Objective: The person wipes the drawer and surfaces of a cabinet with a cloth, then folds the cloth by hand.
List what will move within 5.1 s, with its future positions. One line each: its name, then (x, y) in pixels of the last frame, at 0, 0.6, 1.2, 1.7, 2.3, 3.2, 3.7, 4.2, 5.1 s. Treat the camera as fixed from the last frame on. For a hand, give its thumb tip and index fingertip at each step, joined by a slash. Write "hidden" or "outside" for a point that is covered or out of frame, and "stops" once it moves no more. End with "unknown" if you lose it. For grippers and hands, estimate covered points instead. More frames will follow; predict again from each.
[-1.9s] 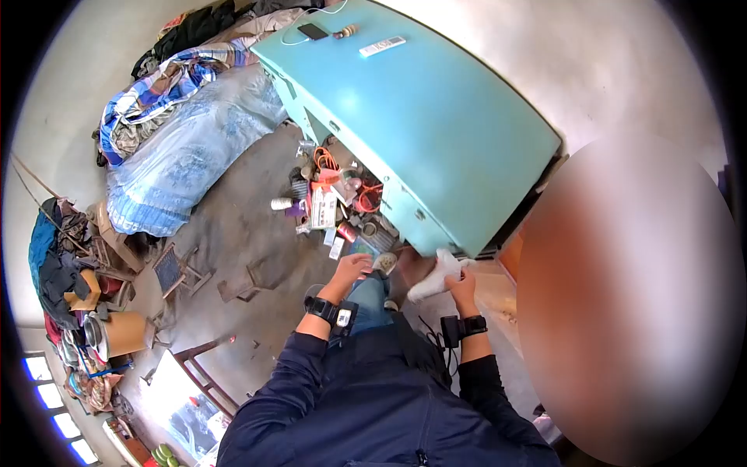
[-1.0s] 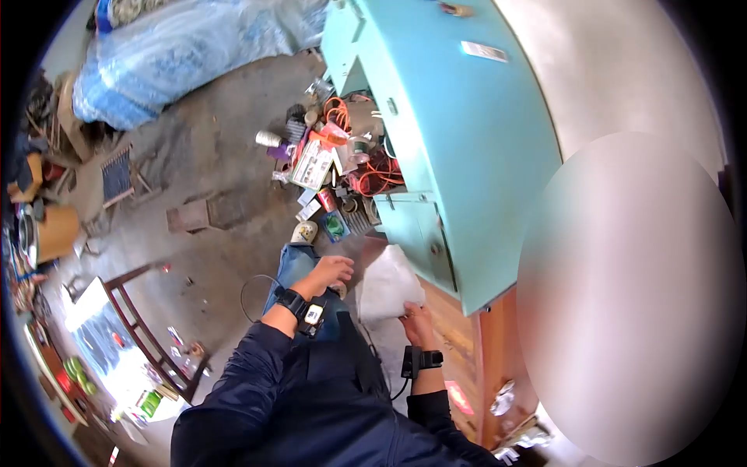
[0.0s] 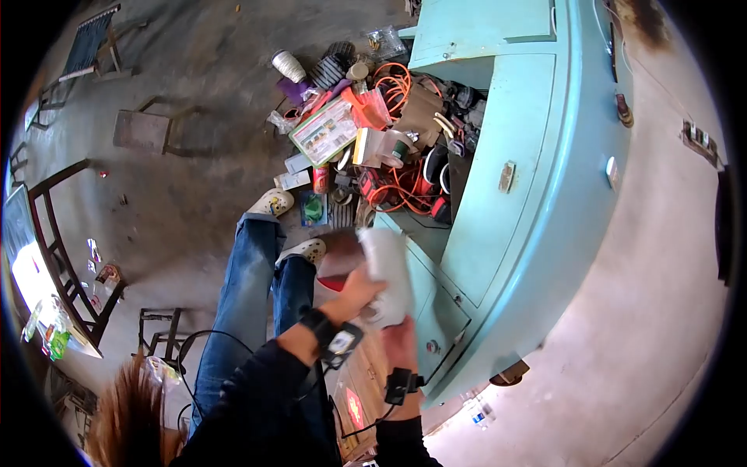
white cloth: (386, 276) (477, 256) (486, 228) (478, 218) (470, 239) (449, 289) (413, 311) (413, 320) (410, 311)
left hand: (384, 286)/(384, 267) (474, 291)/(494, 255) (490, 255)/(506, 217) (478, 247)/(493, 213) (471, 271)/(482, 233) (446, 317)/(460, 288) (415, 323)/(411, 300) (415, 340)/(419, 315) (420, 324)/(415, 300)
right hand: (406, 312)/(397, 301) (433, 333)/(431, 324) (443, 338)/(459, 333) (430, 304)/(422, 303) (436, 328)/(429, 322) (427, 334)/(418, 333) (405, 345)/(401, 338) (398, 352)/(395, 346) (399, 346)/(398, 347)

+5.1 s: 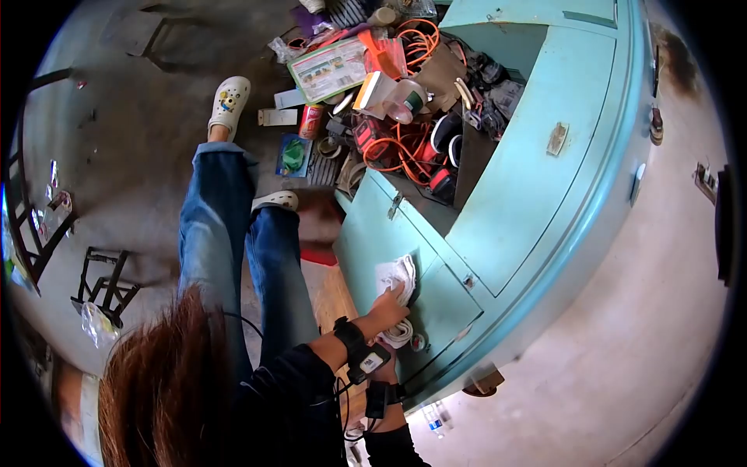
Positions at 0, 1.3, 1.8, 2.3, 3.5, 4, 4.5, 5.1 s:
white cloth: (396, 292) (507, 149) (466, 201) (503, 192) (420, 246) (407, 277) (402, 288) (398, 292)
left hand: (405, 311)/(403, 280) (520, 182)/(526, 140) (475, 244)/(484, 205) (508, 242)/(530, 194) (422, 275)/(434, 243) (405, 300)/(412, 268) (402, 306)/(406, 278) (398, 312)/(405, 285)
right hand: (376, 335)/(374, 336) (449, 219)/(442, 213) (449, 228)/(443, 222) (450, 246)/(445, 237) (431, 313)/(419, 332) (622, 374)/(620, 423) (583, 403)/(568, 439) (581, 420)/(572, 441)

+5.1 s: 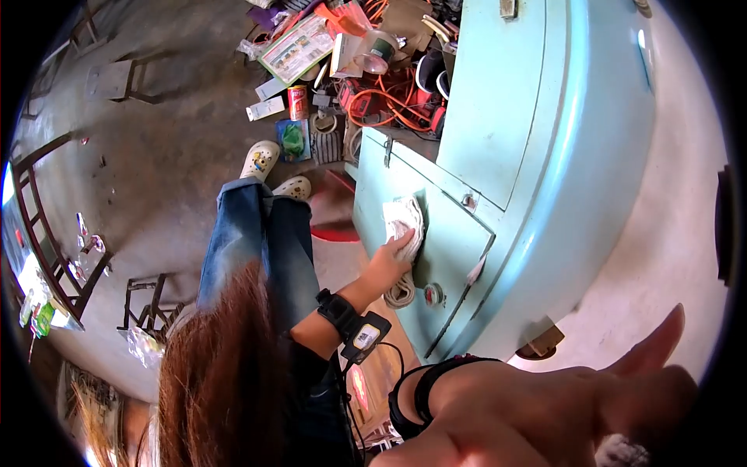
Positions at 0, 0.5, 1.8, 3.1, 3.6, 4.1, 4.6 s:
white cloth: (403, 241) (407, 244) (402, 240) (417, 245) (414, 280) (432, 236) (394, 262)
left hand: (407, 265)/(410, 230) (412, 269)/(416, 233) (400, 252)/(403, 219) (419, 266)/(418, 236) (415, 297)/(417, 271) (424, 259)/(433, 238) (380, 279)/(402, 247)

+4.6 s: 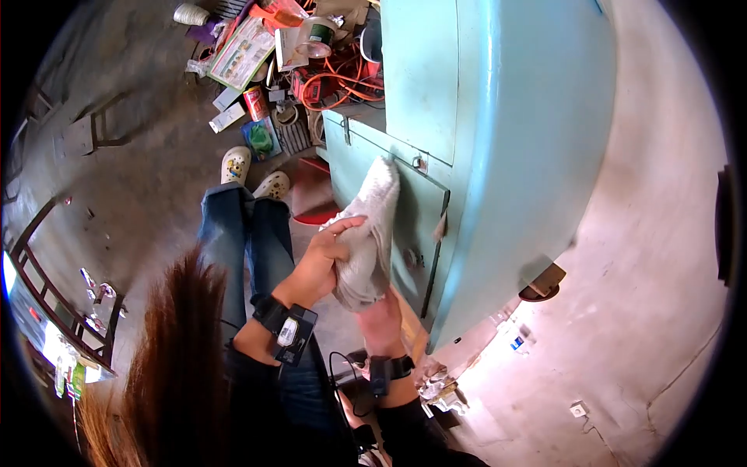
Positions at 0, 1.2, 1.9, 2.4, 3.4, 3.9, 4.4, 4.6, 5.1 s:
white cloth: (365, 237) (368, 276) (365, 280) (352, 269) (338, 268) (391, 200) (398, 233) (400, 204) (397, 230)
left hand: (349, 257)/(365, 222) (369, 244)/(374, 246) (360, 315)/(365, 290) (348, 309)/(354, 258) (302, 276)/(302, 253) (398, 184)/(407, 162) (398, 237)/(406, 210) (403, 194)/(415, 178) (394, 232)/(403, 225)
right hand: (385, 288)/(371, 274) (388, 294)/(392, 272) (422, 291)/(383, 268) (372, 289)/(365, 278) (393, 288)/(378, 273) (406, 266)/(399, 247) (418, 295)/(413, 279) (413, 277)/(409, 256) (418, 294)/(412, 275)

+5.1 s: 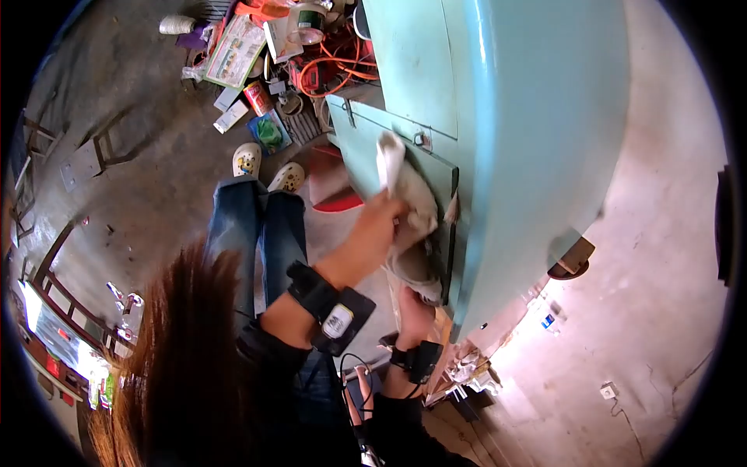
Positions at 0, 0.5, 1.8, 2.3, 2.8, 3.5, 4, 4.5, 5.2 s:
white cloth: (410, 214) (408, 240) (425, 277) (371, 142) (390, 220) (396, 223) (394, 146) (374, 165) (392, 213)
left hand: (403, 217)/(413, 208) (416, 240)/(426, 242) (411, 304)/(420, 280) (367, 140)/(370, 137) (390, 208)/(406, 216) (393, 227)/(406, 246) (388, 164)/(409, 167) (373, 149)/(385, 172) (393, 212)/(409, 217)
right hand: (438, 279)/(431, 260) (442, 291)/(433, 273) (423, 309)/(413, 288) (396, 216)/(386, 201) (406, 277)/(396, 264) (405, 275)/(396, 261) (393, 247)/(386, 232) unknown

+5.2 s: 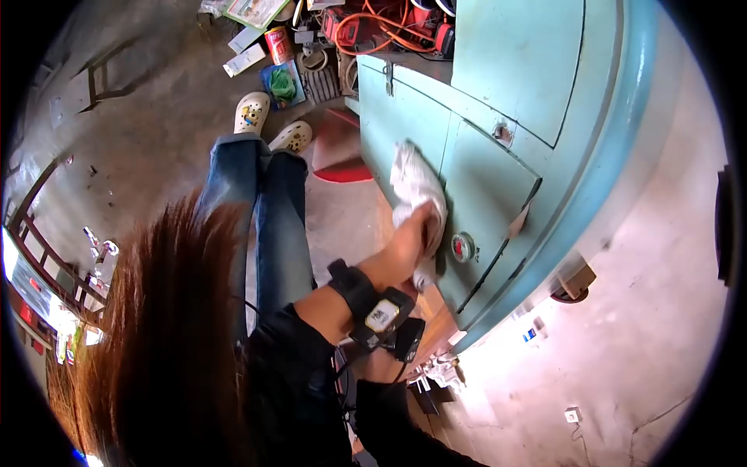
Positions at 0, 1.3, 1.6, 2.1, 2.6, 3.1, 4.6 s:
white cloth: (419, 202) (397, 107) (388, 189) (383, 129) (412, 199) (474, 417) hidden
left hand: (428, 203)/(441, 211) (409, 110)/(419, 131) (390, 185)/(402, 196) (387, 129)/(404, 141) (404, 194)/(417, 206) (454, 404)/(475, 338) unknown
right hand: (418, 263)/(413, 250) (408, 181)/(401, 167) (408, 226)/(400, 214) (392, 154)/(384, 141) (402, 258)/(393, 246) (492, 445)/(489, 428) unknown

